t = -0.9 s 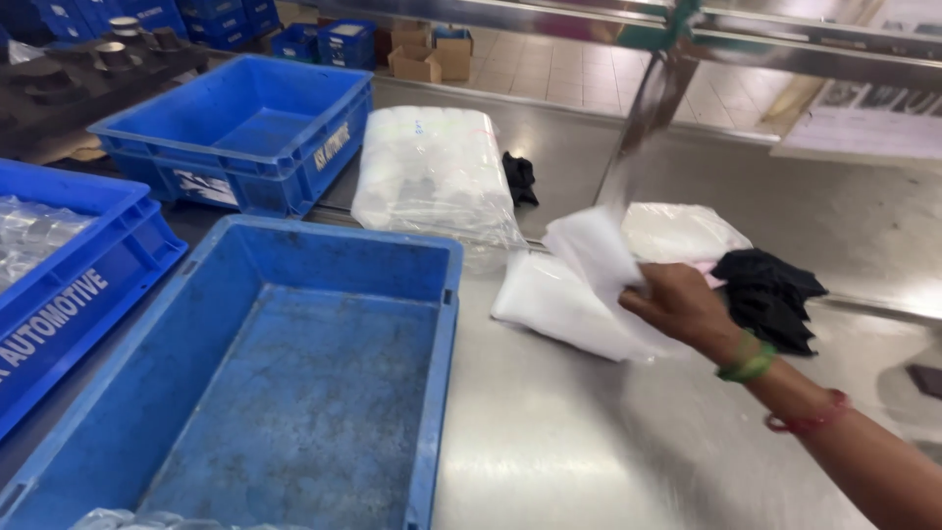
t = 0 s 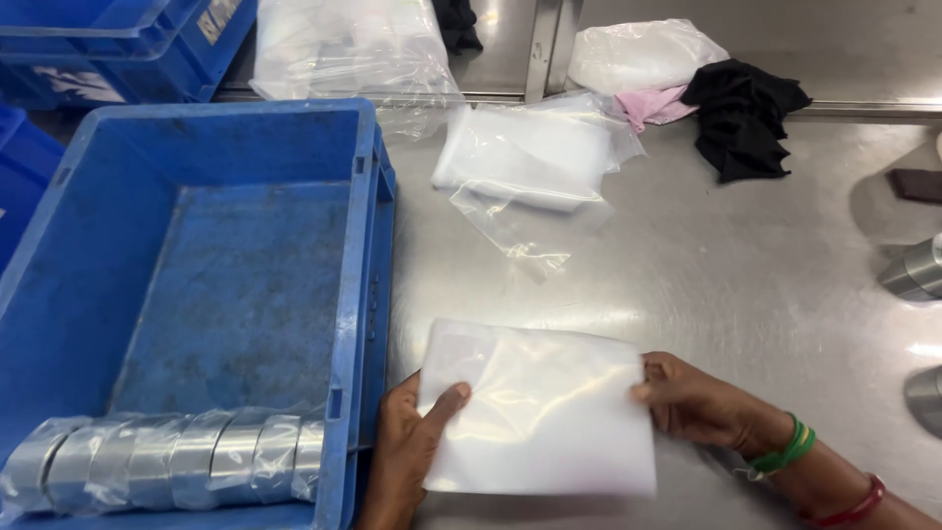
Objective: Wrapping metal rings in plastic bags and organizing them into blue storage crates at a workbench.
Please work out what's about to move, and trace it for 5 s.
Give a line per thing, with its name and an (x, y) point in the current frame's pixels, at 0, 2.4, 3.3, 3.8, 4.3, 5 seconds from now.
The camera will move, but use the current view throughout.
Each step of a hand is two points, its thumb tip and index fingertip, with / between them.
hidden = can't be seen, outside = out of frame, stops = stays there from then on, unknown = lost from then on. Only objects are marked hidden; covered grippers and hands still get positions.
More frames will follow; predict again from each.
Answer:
stack of clear plastic bags: (537, 409) (566, 380) stops
metal ring: hidden (742, 406) (716, 419) (607, 426) (558, 422) (614, 398)
left hand: (473, 389)/(473, 381) (571, 485)/(554, 476) (609, 435)/(598, 458) (594, 409)/(580, 418) (608, 445)/(596, 392) (670, 434)/(626, 420)
right hand: (627, 388)/(592, 372) (830, 232)/(866, 237) (684, 445)/(705, 366) (631, 387)/(637, 372) (598, 421)/(589, 394) (586, 434)/(622, 371)

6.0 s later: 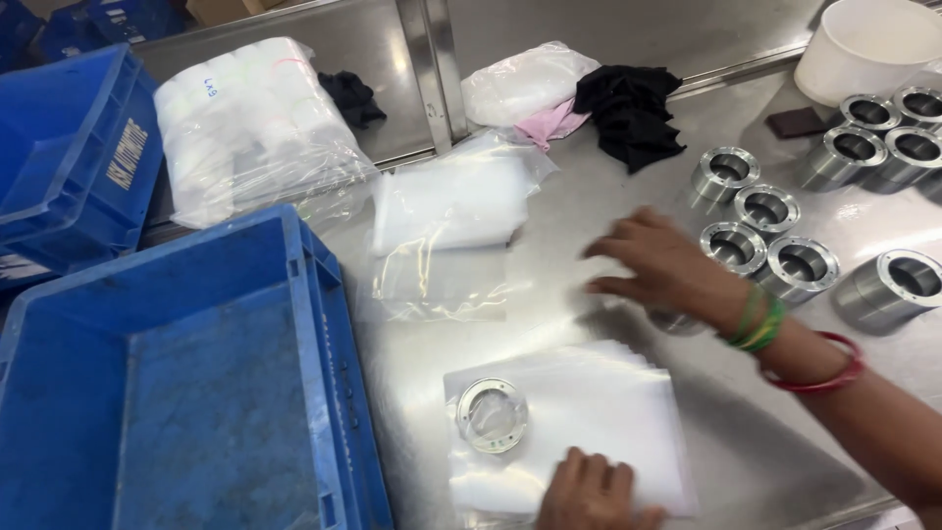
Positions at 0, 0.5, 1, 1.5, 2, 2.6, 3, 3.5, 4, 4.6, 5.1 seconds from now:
metal ring: (674, 312) (754, 328) (696, 404) (644, 389) (676, 381) (725, 333) (640, 268) stops
metal ring: (730, 250) (730, 250) (730, 250) (730, 250) (730, 250) (730, 250) (719, 234) (744, 406) (603, 416) (657, 407) (751, 387)
left hand: (659, 514)/(620, 483) (645, 450)/(649, 434) (642, 410)/(641, 428) (717, 391)/(712, 404) (667, 411)/(639, 382) (753, 439)/(718, 382) (659, 443)/(666, 437) (678, 419)/(666, 429) (720, 394)/(703, 405) (647, 439)/(634, 405) (762, 399)/(760, 400)
right hand: (596, 297)/(591, 262) (716, 383)/(706, 313) (688, 423)/(678, 375) (679, 428)/(672, 369) (701, 437)/(678, 429) (710, 309)/(709, 310) (676, 256)/(689, 218) (749, 412)/(714, 344) (691, 451)/(678, 367) (730, 437)/(716, 452) (736, 402)/(738, 370)

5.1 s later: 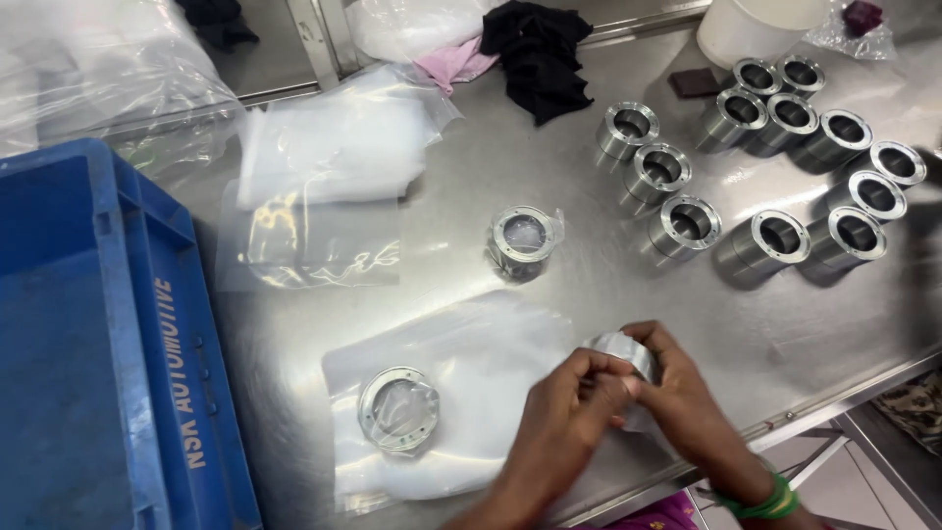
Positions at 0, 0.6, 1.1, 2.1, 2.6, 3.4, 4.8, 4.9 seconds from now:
metal ring: (621, 362) (575, 252) (533, 181) stops
metal ring: (684, 230) (684, 230) (629, 324) (588, 406) (607, 368) (498, 252) (501, 234) (501, 234)
left hand: (624, 380)/(625, 378) (553, 430)/(552, 413) (565, 416)/(548, 389) (621, 425)/(598, 366) (607, 389)/(567, 355) (564, 432)/(559, 407) (621, 391)/(603, 399) (623, 405)/(608, 403)
right hand: (609, 376)/(615, 343) (565, 216)/(569, 205) (601, 353)/(616, 277) (608, 407)/(605, 385) (632, 411)/(605, 387) (496, 227)/(515, 202) (586, 418)/(579, 355) (591, 422)/(581, 359)

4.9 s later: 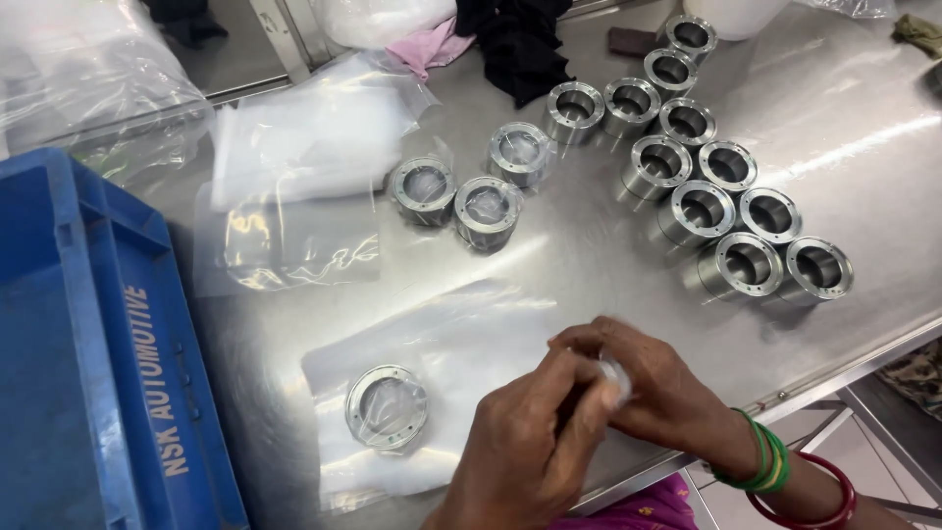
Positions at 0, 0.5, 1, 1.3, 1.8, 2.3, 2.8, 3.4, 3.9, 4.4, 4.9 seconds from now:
metal ring: hidden (567, 359) (618, 328) (531, 273) (536, 241) stops
metal ring: (658, 165) (658, 165) (658, 165) (658, 165) (610, 228) (566, 391) (570, 371) (573, 352) (602, 331) (567, 193) (567, 193)
metal ring: (699, 213) (699, 213) (699, 213) (699, 213) (699, 213) (699, 213) (699, 213) (699, 213) (699, 213) (706, 232) (623, 319)
left hand: (601, 383)/(587, 381) (545, 382)/(541, 353) (601, 409)/(573, 362) (555, 404)/(550, 382) (549, 410)/(516, 410) (537, 377)/(536, 393) (610, 372)/(586, 381) (571, 376)/(549, 345) (602, 428)/(572, 359) (556, 408)/(557, 405) (566, 394)/(550, 398)
right hand: (578, 401)/(565, 339) (585, 402)/(573, 394) (612, 313)/(630, 277) (522, 247)/(530, 229) (573, 271)/(599, 193) (568, 398)/(562, 331) (557, 398)/(550, 356) (593, 399)/(583, 373) (603, 299)/(623, 262) (618, 212)/(628, 198) (592, 364)/(601, 292)

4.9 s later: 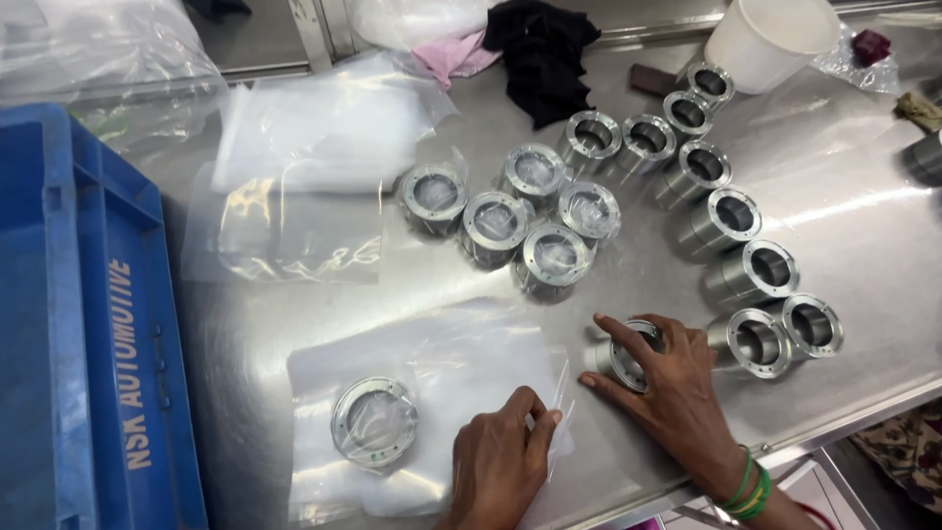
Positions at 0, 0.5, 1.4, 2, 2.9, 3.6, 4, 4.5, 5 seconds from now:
metal ring: (630, 353) (555, 413) (581, 375) (607, 374) (640, 247) stops
metal ring: (752, 343) (752, 343) (752, 343) (752, 343) (585, 450) (594, 437) (577, 400) (669, 354) (608, 295)
left hand: (555, 422)/(537, 425) (529, 414)/(512, 419) (568, 401)/(552, 364) (559, 472)/(568, 421) (526, 426)/(515, 433) (590, 473)/(566, 384) (552, 422)/(538, 385) (596, 484)/(580, 412) (524, 442)/(522, 435)
right hand: (583, 394)/(599, 322) (564, 392)/(573, 362) (590, 432)/(582, 390) (590, 341)/(594, 321) (568, 452)/(559, 364) (579, 438)/(575, 408) (588, 446)/(569, 427) (671, 330)/(689, 308) (689, 273)/(695, 260)

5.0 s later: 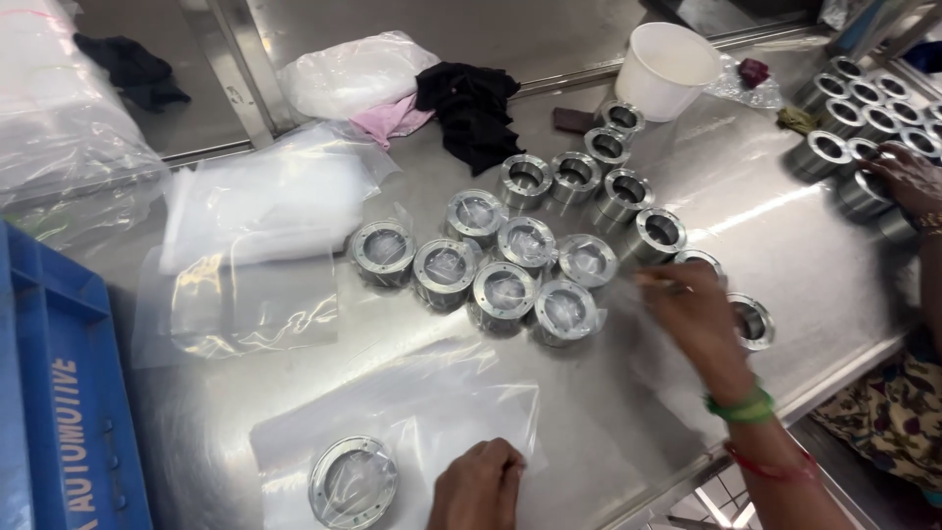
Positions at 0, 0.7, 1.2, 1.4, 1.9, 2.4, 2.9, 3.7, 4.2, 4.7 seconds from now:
metal ring: (502, 296) (502, 296) (502, 296) (502, 296) (502, 296) (502, 296) (523, 288) (576, 260) (575, 278) (634, 393)
metal ring: (586, 264) (586, 264) (586, 264) (586, 264) (586, 264) (586, 264) (594, 261) (605, 257) (596, 276) (661, 403)
metal ring: (564, 314) (564, 314) (564, 314) (564, 314) (564, 314) (564, 314) (625, 327) (714, 347) (713, 350) (746, 416)
metal ring: (746, 322) (553, 452) (526, 449) (516, 447) (550, 412) (599, 358) (577, 293) (696, 348) (706, 347) (724, 407)
left hand: (513, 464)/(510, 458) (515, 440)/(513, 455) (574, 423)/(577, 426) (526, 491)/(504, 437) (563, 440)/(519, 401) (549, 431)/(511, 370) (513, 322)/(509, 255) (597, 302)/(596, 225) (597, 315)/(602, 253) (643, 468)/(653, 343)
right hand: (639, 280)/(643, 268) (560, 467)/(542, 401) (541, 466)/(535, 407) (548, 450)/(533, 420) (545, 490)/(561, 403) (589, 331)/(590, 312) (540, 331)/(566, 272) (683, 389)/(661, 333) (667, 391)/(658, 339) (686, 469)/(672, 354)

